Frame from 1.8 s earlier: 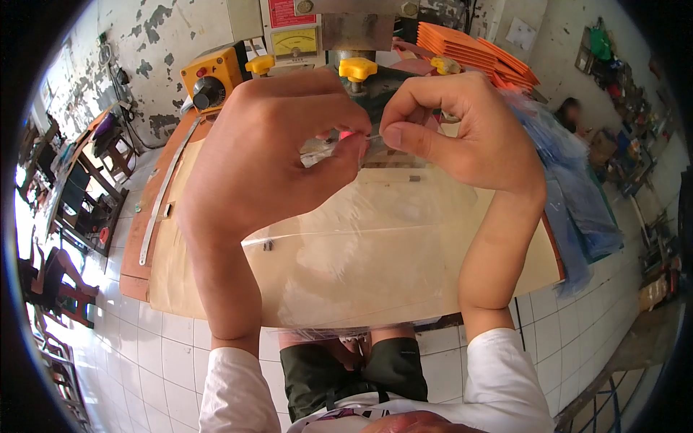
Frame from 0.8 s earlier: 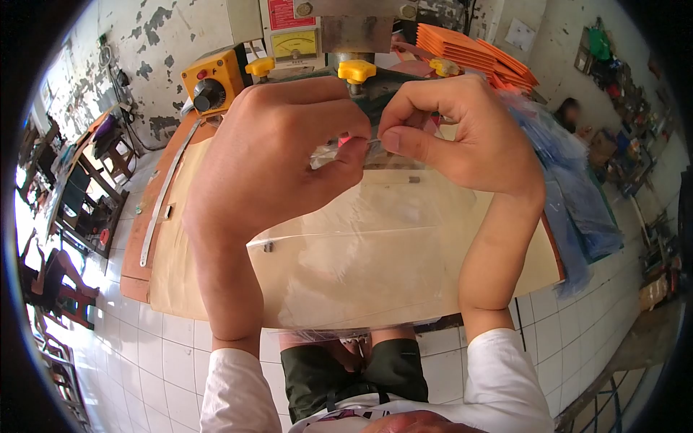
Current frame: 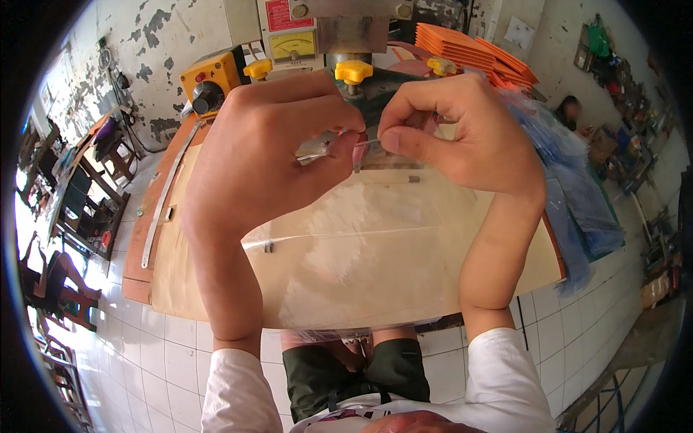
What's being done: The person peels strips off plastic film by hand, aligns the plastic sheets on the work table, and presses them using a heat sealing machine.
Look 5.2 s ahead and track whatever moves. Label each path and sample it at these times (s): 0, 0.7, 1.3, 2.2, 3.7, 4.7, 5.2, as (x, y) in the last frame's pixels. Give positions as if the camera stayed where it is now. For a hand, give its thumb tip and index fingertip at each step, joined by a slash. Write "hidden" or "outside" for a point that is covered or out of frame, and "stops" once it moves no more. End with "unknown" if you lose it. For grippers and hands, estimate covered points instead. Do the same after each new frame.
clear plastic sheet: (363, 233) (363, 234) (364, 236) (363, 230) (353, 227) (362, 226) (382, 260)
left hand: (329, 136)/(349, 124) (335, 142)/(357, 132) (339, 143)/(355, 137) (361, 131)/(361, 129) (346, 134)/(341, 131) (296, 102)/(281, 117) (313, 124)/(294, 143)
right hand: (390, 142)/(390, 134) (386, 144)/(388, 137) (388, 150)/(384, 140) (398, 113)/(394, 108) (420, 114)/(422, 105) (461, 85)/(466, 100) (508, 124)/(505, 136)

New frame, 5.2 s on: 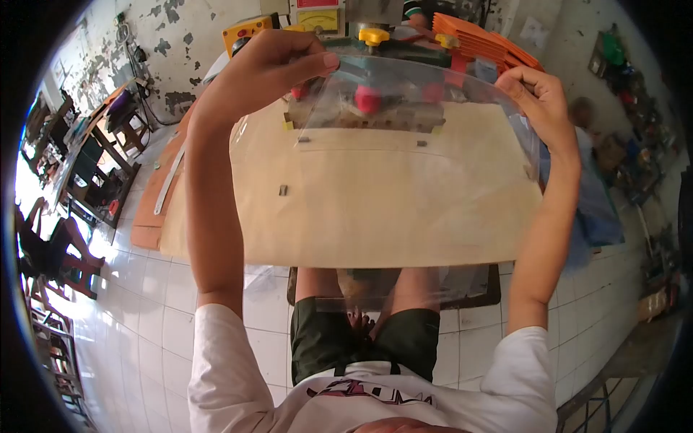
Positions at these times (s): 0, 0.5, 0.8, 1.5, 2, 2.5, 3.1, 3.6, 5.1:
clear plastic sheet: (384, 184) (384, 323) (360, 300) (362, 213) (363, 209) (361, 208) (348, 206) stops
left hand: (334, 58)/(316, 76) (282, 346)/(236, 326) (256, 209)/(221, 208) (289, 154)/(272, 156) (281, 147)/(268, 149) stops
right hand: (499, 77)/(499, 91) (510, 331)/(525, 314) (497, 211)/(510, 210) (436, 155)/(442, 156) (436, 153)/(443, 153) stops

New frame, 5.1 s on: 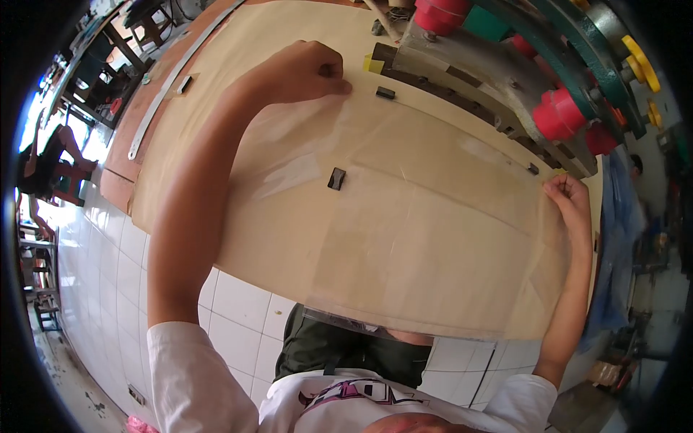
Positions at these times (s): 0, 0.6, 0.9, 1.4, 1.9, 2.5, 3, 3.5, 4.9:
clear plastic sheet: (422, 222) (421, 222) (436, 230) (433, 229) (430, 228) (425, 228) (430, 227) stops

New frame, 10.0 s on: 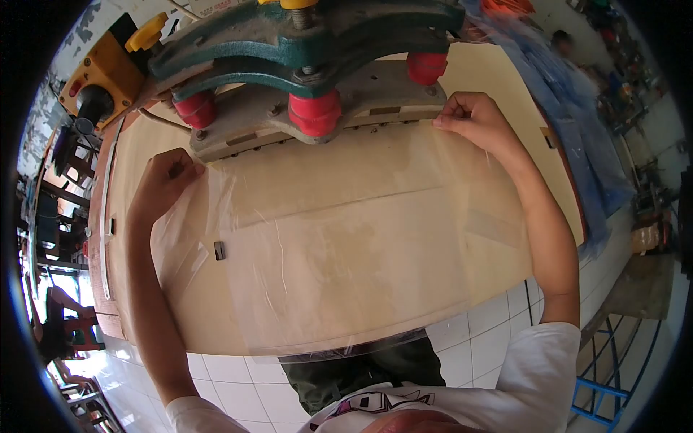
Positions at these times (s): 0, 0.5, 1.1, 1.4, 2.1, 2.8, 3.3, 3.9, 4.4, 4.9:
right hand: (437, 122)/(445, 121) (437, 122)/(445, 121) (438, 122)/(446, 121) (438, 122)/(447, 122) (439, 124)/(447, 122) (440, 124)/(439, 87) (440, 124)/(438, 97) (438, 123)/(438, 103) stops

